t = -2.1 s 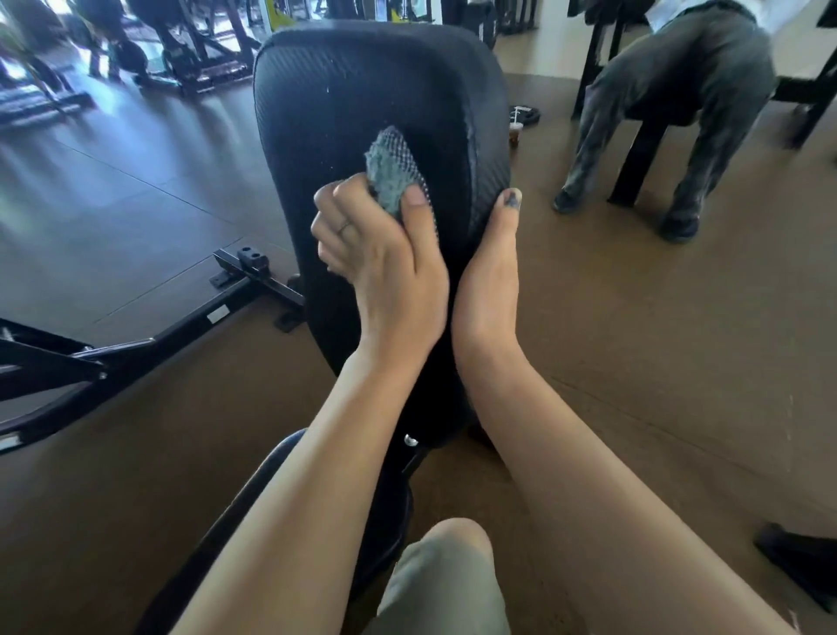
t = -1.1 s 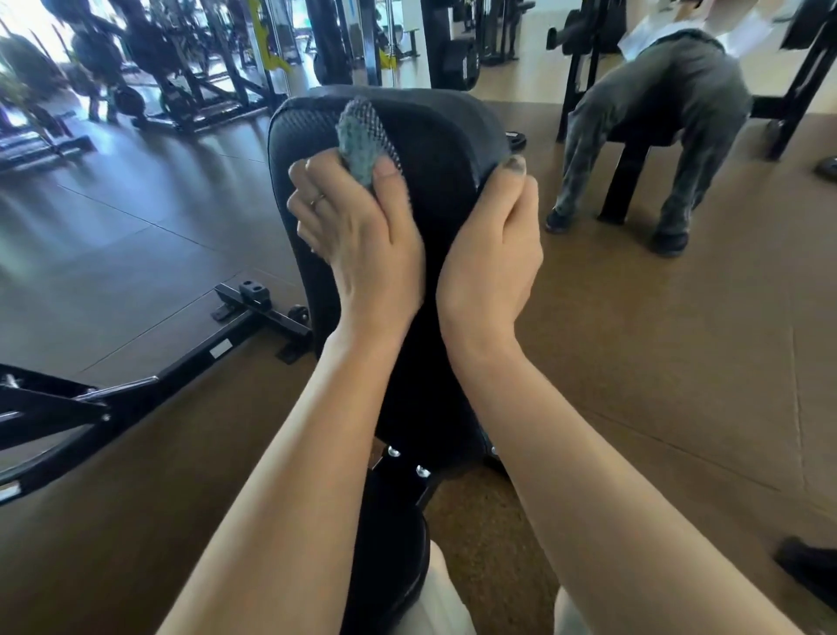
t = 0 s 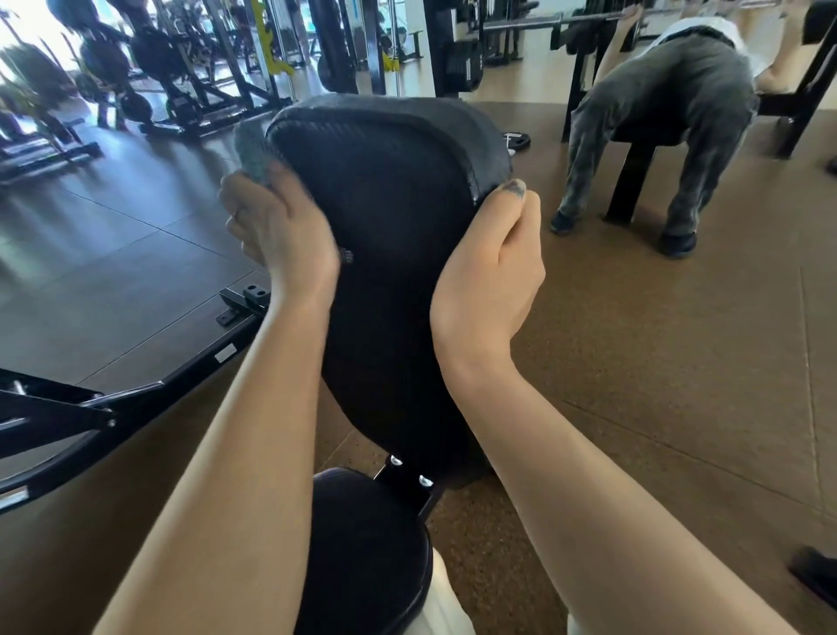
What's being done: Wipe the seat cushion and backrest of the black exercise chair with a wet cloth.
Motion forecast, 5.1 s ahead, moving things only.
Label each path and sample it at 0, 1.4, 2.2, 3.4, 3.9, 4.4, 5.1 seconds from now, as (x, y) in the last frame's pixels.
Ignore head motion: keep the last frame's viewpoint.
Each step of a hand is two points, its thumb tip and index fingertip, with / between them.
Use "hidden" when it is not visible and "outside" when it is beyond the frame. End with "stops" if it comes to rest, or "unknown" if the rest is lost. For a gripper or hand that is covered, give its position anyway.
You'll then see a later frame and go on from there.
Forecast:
gray-green cleaning cloth: (254, 152) (319, 159) (246, 147) (477, 179) (347, 167) (352, 118) (359, 112)
left hand: (263, 162)/(263, 178) (326, 178)/(314, 190) (244, 152)/(245, 165) (463, 205)/(434, 210) (360, 187)/(341, 195) (365, 138)/(350, 149) (372, 120)/(365, 148)
right hand: (516, 190)/(478, 230) (512, 195)/(478, 231) (515, 199)/(478, 232) (526, 202)/(457, 199) (497, 188)/(458, 203) (515, 196)/(480, 226) (514, 201)/(477, 229)

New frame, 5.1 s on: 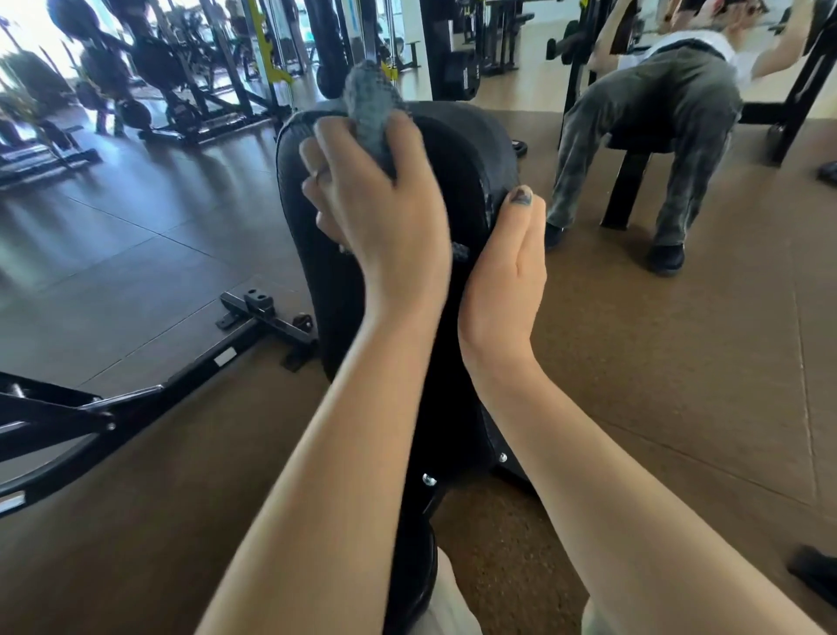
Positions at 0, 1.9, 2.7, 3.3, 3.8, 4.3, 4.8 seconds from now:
gray-green cleaning cloth: (373, 111) (307, 308) (326, 313) (418, 360) (347, 357) (288, 325) (357, 417)
left hand: (385, 119)/(377, 146) (319, 311)/(324, 319) (331, 317)/(340, 329) (421, 365)/(418, 373) (354, 365)/(362, 375) (295, 331)/(301, 339) (364, 418)/(365, 426)
right hand: (522, 198)/(485, 225) (524, 229)/(495, 242) (513, 303)/(481, 315) (512, 299)/(482, 310) (514, 301)/(482, 305) (516, 305)/(481, 310) (515, 308)/(482, 298)

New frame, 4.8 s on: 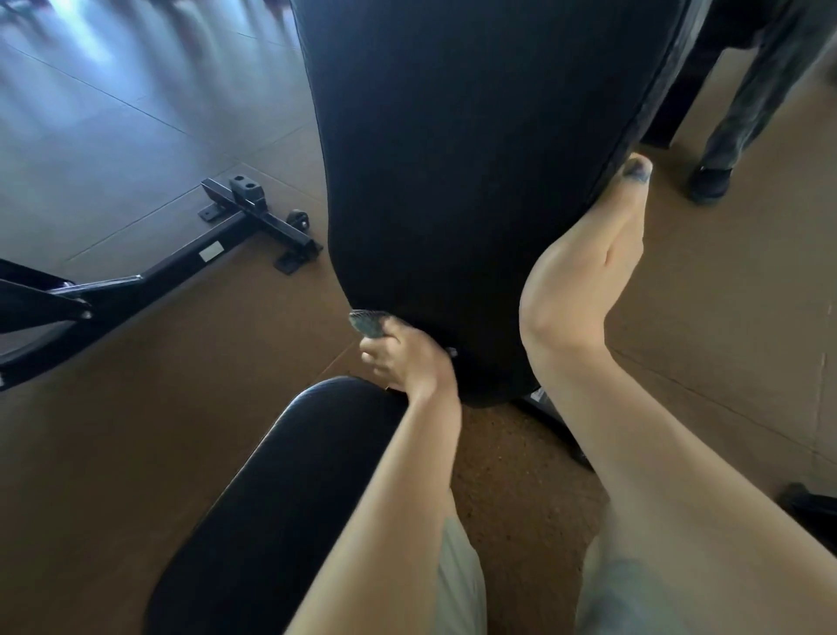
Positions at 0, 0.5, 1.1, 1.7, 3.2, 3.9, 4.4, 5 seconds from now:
gray-green cleaning cloth: (369, 323) (310, 275) (374, 328) (443, 328) (482, 364) (399, 345) (352, 332) (443, 379)
left hand: (379, 324)/(377, 334) (330, 277)/(337, 280) (389, 340)/(372, 337) (472, 343)/(438, 313) (495, 391)/(502, 386) (399, 346)/(403, 346) (374, 324)/(376, 327) (443, 379)/(438, 397)
right hand: (629, 181)/(575, 168) (630, 184)/(578, 179) (629, 185)/(568, 184) (625, 186)/(570, 193) (569, 306)/(555, 344) (565, 348)/(534, 319) (561, 340)/(534, 319) (557, 364)/(524, 346)

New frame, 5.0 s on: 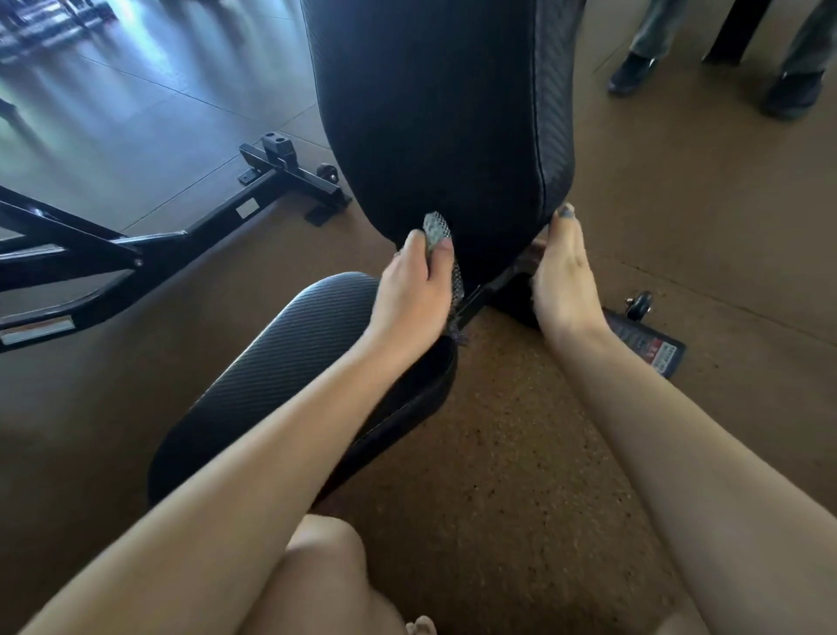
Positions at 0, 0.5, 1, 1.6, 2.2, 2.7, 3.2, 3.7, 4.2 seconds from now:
gray-green cleaning cloth: (441, 242) (427, 351) (272, 458) (337, 451) (183, 528) (203, 371) (329, 297) (321, 416) (381, 327)
left hand: (440, 240)/(437, 266) (435, 388)/(433, 373) (279, 517)/(285, 492) (342, 500)/(344, 478) (205, 562)/(199, 563) (199, 370)/(196, 381) (358, 297)/(355, 304) (340, 437)/(357, 397) (351, 261)/(403, 292)
right hand: (568, 208)/(535, 210) (453, 313)/(429, 330) (432, 324)/(442, 334) (426, 327)/(412, 339) (427, 325)/(422, 329) (432, 326)/(430, 328) (428, 323)/(417, 334) (437, 329)/(415, 340) (436, 288)/(409, 290)

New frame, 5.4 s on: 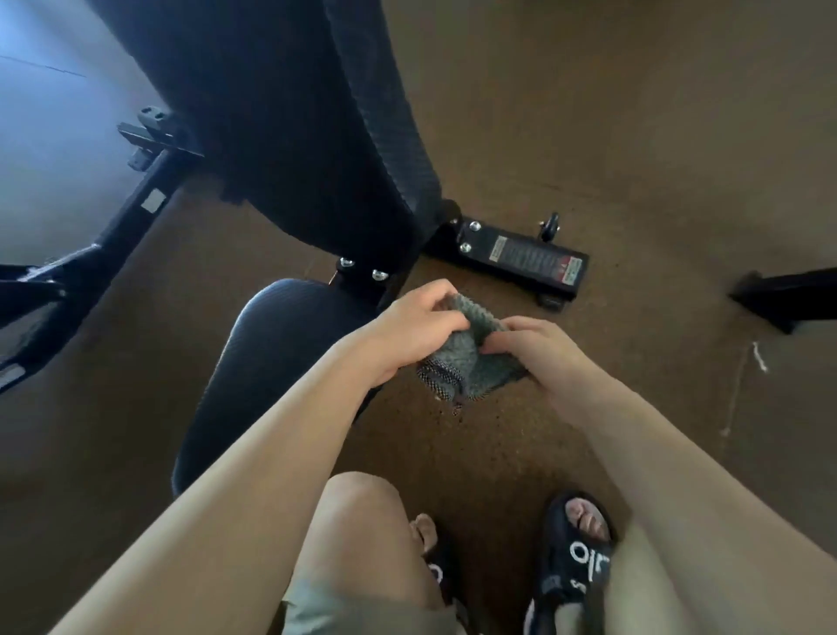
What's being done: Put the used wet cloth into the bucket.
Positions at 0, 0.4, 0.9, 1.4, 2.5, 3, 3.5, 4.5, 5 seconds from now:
gray-green cleaning cloth: (468, 354) outside hidden hidden hidden hidden hidden hidden hidden
left hand: (467, 319)/(469, 321) outside unknown
right hand: (481, 351)/(474, 341) outside unknown

